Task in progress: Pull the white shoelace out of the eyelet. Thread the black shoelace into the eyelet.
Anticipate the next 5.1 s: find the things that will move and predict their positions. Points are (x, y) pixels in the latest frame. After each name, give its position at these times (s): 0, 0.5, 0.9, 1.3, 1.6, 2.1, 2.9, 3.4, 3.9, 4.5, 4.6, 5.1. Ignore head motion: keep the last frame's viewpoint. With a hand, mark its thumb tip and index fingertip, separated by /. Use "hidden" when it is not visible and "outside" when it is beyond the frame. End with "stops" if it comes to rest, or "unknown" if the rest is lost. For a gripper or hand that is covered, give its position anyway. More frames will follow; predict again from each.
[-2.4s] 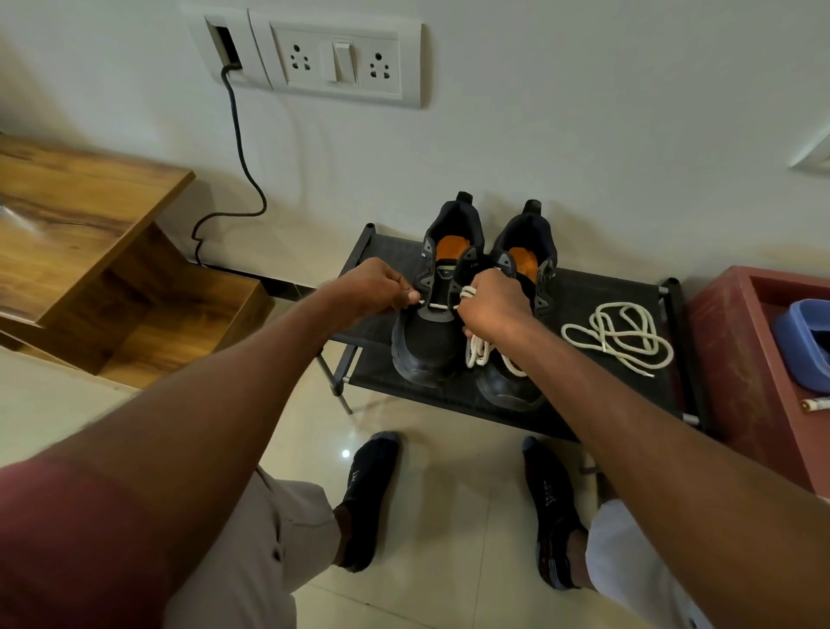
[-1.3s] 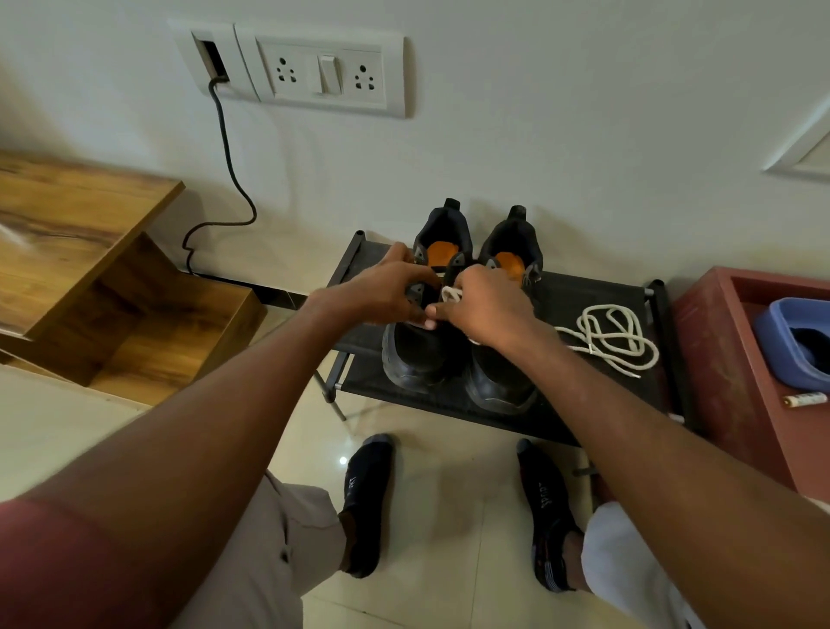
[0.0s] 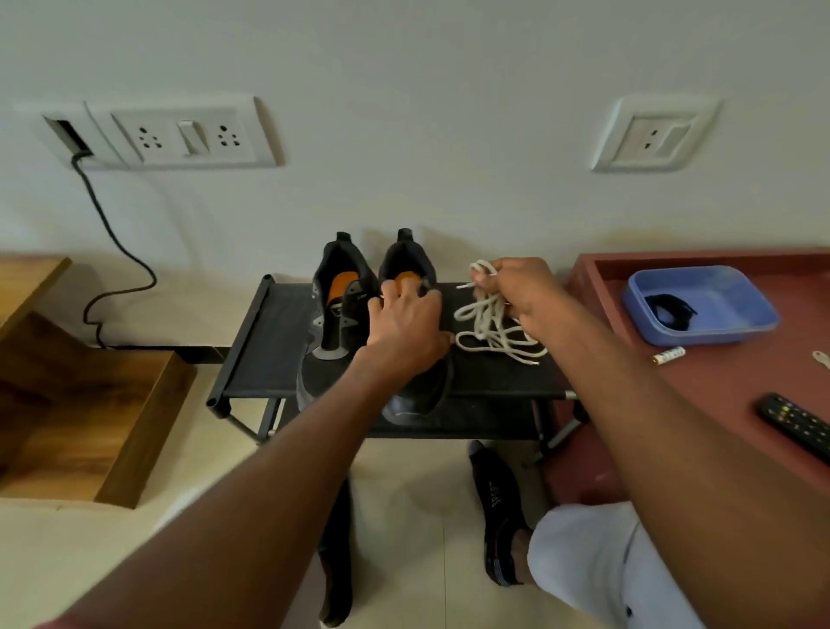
white shoelace: (485, 306) (513, 330) (482, 329) stops
black shoelace: (669, 310) (669, 310) (667, 310) (666, 309) (673, 303) (586, 237) (414, 272) (361, 274) (295, 263) (347, 285) (348, 281) (356, 339)
left hand: (451, 336)/(433, 306) (479, 292)/(479, 278) (582, 297)/(600, 274) (648, 333)/(668, 296) (647, 329)/(656, 293) (556, 221)/(568, 238) (406, 249)/(415, 270) (324, 217)/(348, 249) (273, 251)/(291, 243) (347, 295)/(351, 310) (354, 298)/(354, 314) (327, 342)/(332, 336)
right hand: (476, 282)/(476, 283) (515, 292)/(520, 295) (678, 258)/(656, 257) (680, 305)/(696, 305) (714, 287)/(715, 283) (584, 229)/(592, 227) (476, 280)/(462, 255) (381, 282)/(371, 284) (393, 271)/(383, 254) (341, 269)/(334, 279) (348, 270)/(341, 274) (357, 330)/(360, 332)

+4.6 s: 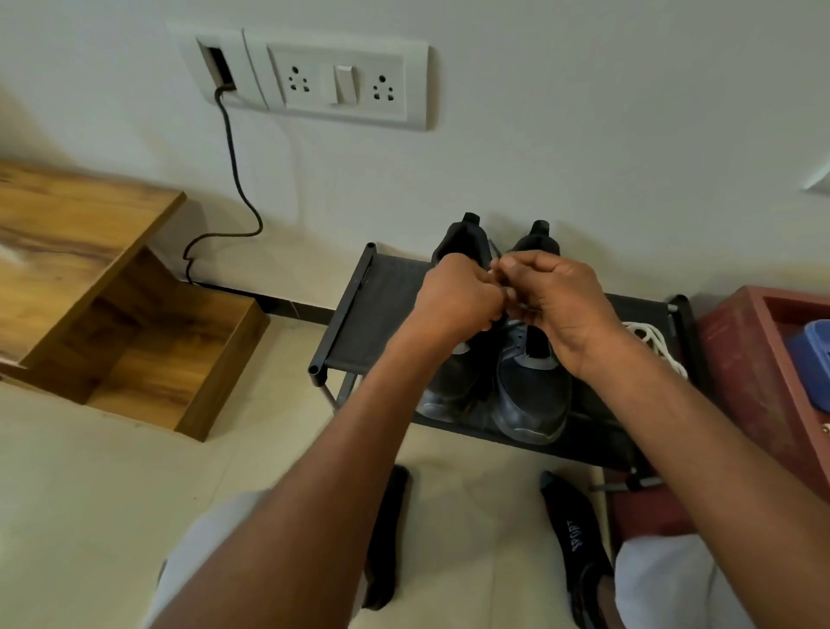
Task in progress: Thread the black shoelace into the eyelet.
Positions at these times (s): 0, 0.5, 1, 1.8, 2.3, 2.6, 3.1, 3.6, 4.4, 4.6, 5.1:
black shoelace: (499, 275) (488, 338) (483, 348) (476, 330) (472, 338) (470, 335) (465, 331) (464, 325) (467, 325) (460, 320) (436, 292)
black shoe with orange insole: (456, 370) (471, 330) (468, 329) (462, 324) (464, 324) (463, 323) (460, 322) (457, 325) (458, 329) stops
left hand: (499, 294)/(495, 311) (452, 334)/(454, 328) (442, 333)/(459, 338) (440, 325)/(459, 323) (451, 327)/(460, 336) (441, 326)/(460, 331) (447, 330)/(460, 329) (442, 332)/(463, 326) (450, 330)/(455, 334) (442, 326)/(450, 329) (412, 281)/(420, 288)
right hand: (504, 263)/(493, 266) (491, 329)/(493, 331) (487, 338)/(484, 338) (488, 326)/(476, 317) (475, 330)/(472, 332) (479, 330)/(466, 325) (478, 329)/(450, 304) (476, 328)/(455, 310) (480, 327)/(459, 311) (487, 327)/(465, 315) (447, 299)/(432, 291)

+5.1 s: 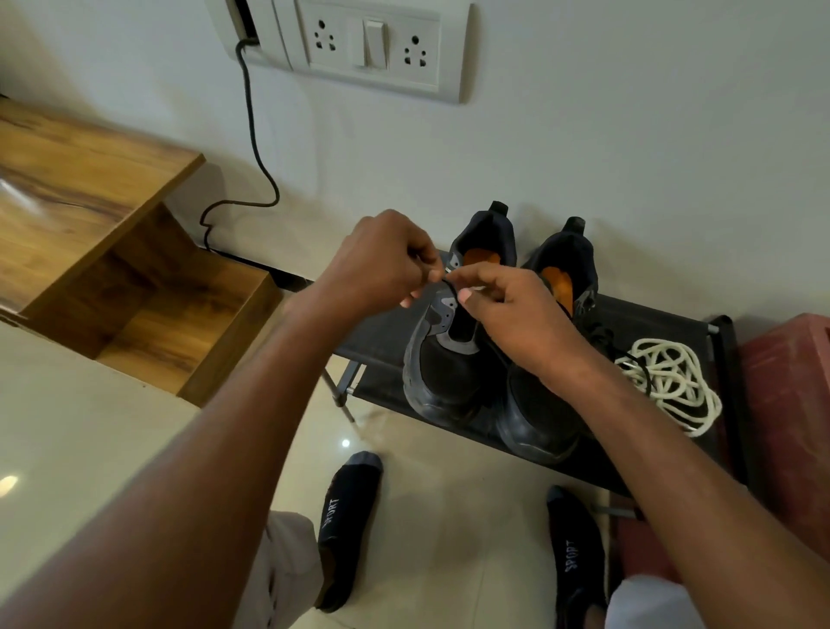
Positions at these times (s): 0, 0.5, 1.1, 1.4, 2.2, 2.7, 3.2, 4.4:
black shoelace: (449, 285) (471, 301) (462, 323) (452, 324) (459, 329) (456, 329) (457, 328) (447, 331)
left hand: (424, 271)/(432, 280) (420, 313)/(473, 291) (423, 315)/(469, 294) (413, 316)/(463, 294) (416, 320)/(477, 291) (418, 327)/(458, 299) (414, 327)/(466, 293) (429, 344)/(422, 336)
right hand: (461, 294)/(445, 284) (479, 301)/(472, 302) (465, 313)/(462, 314) (460, 316)/(454, 315) (470, 317)/(464, 310) (462, 319)/(452, 313) (465, 322)/(454, 318) (454, 321)/(451, 308)

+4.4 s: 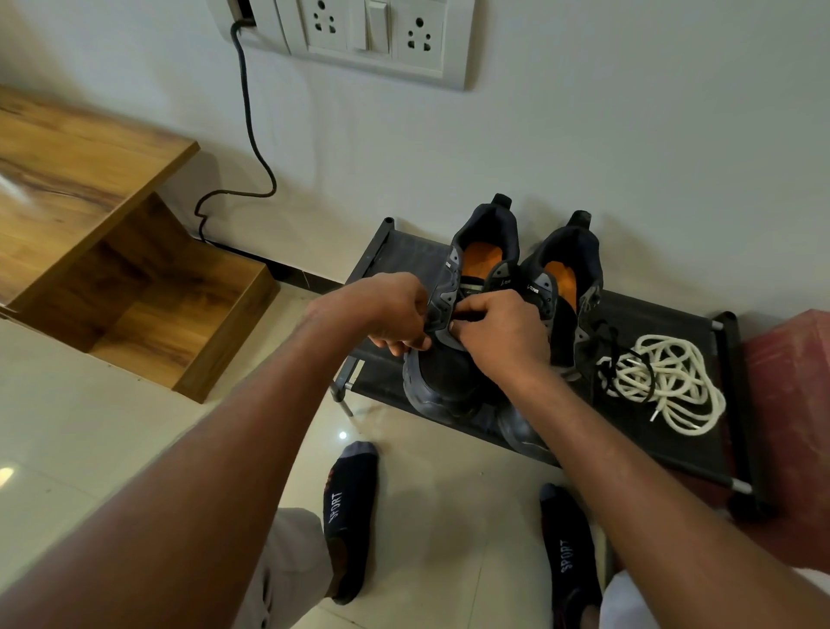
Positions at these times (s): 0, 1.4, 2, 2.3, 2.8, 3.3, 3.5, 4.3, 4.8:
black shoelace: (447, 326) (442, 325) (441, 322) (436, 296) (456, 333) (444, 322) (444, 261) (437, 273) (457, 331)
left hand: (429, 339)/(422, 330) (416, 318)/(414, 332) (449, 325)/(439, 319) (431, 269)/(425, 264) (461, 326)/(439, 315) (449, 327)/(427, 317) (450, 155)/(432, 170) (429, 198)/(418, 213) (470, 323)/(432, 314)
right hand: (454, 315)/(451, 303) (457, 321)/(450, 328) (447, 364)/(468, 274) (450, 359)/(475, 263) (449, 363)/(478, 268) (456, 363)/(487, 265) (456, 363)/(485, 266) stops

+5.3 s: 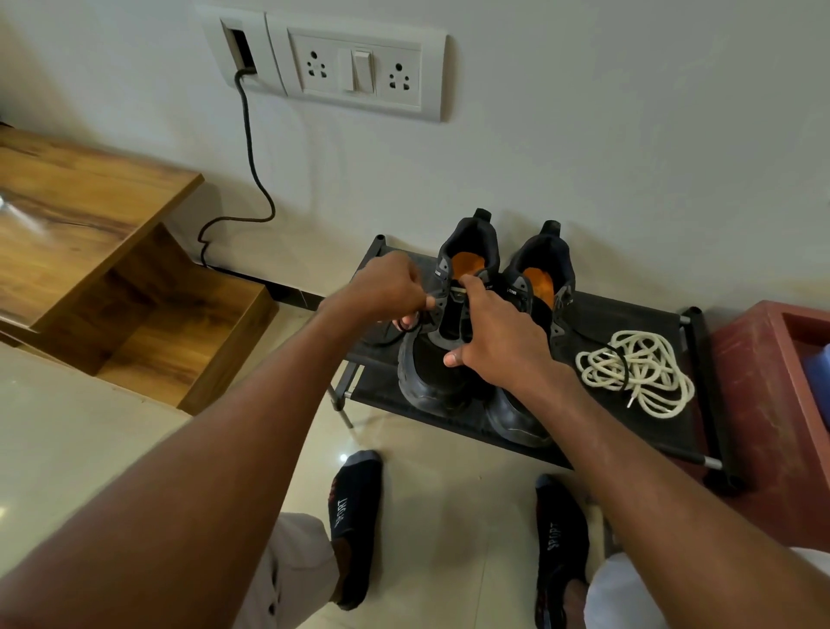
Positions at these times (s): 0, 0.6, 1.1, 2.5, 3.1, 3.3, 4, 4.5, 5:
black shoelace: (412, 324) (415, 302) (424, 297) (422, 319) (444, 247) (450, 204) outside outside (433, 312)
left hand: (434, 298)/(417, 305) (448, 279)/(447, 293) (418, 271)/(389, 293) (416, 287)/(405, 300) (471, 129)/(468, 178) (483, 22)/(487, 91) unknown
right hand: (444, 359)/(464, 271) (461, 337)/(472, 347) (488, 312)/(521, 334) (473, 341)/(479, 348) (498, 163)/(473, 197) (539, 66)/(491, 115) unknown

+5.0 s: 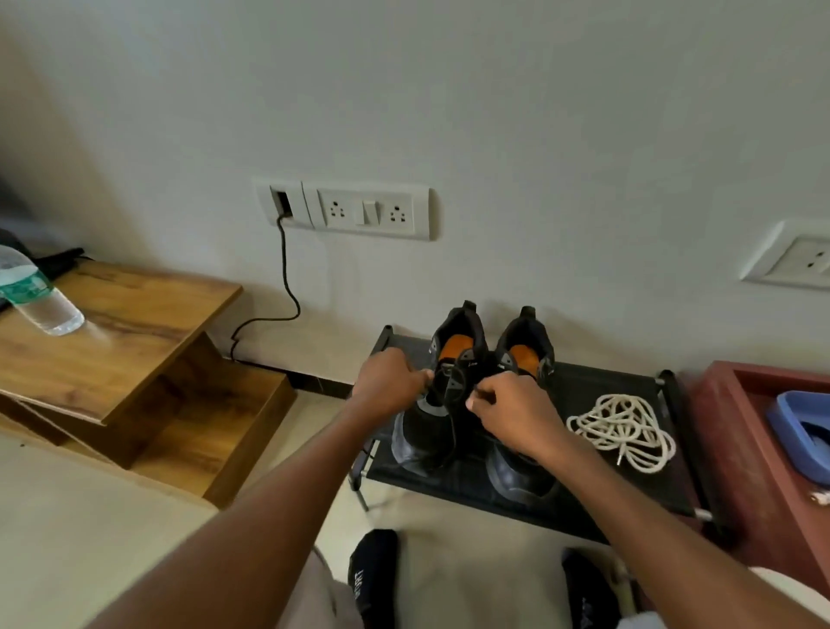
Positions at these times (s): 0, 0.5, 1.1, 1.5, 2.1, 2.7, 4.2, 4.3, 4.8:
black shoelace: (434, 386) (417, 395) (421, 394) (356, 368) (430, 410) (442, 384) outside outside (437, 25)
left hand: (433, 373)/(407, 396) (409, 383)/(402, 394) (359, 371)/(355, 359) (343, 261)/(363, 283) (419, 418)/(399, 436) (423, 353)/(434, 323) outside outside outside
right hand: (464, 397)/(479, 414) (451, 394)/(467, 391) (468, 346)/(474, 373) (487, 310)/(498, 279) (456, 417)/(445, 401) (482, 364)/(464, 343) outside outside outside

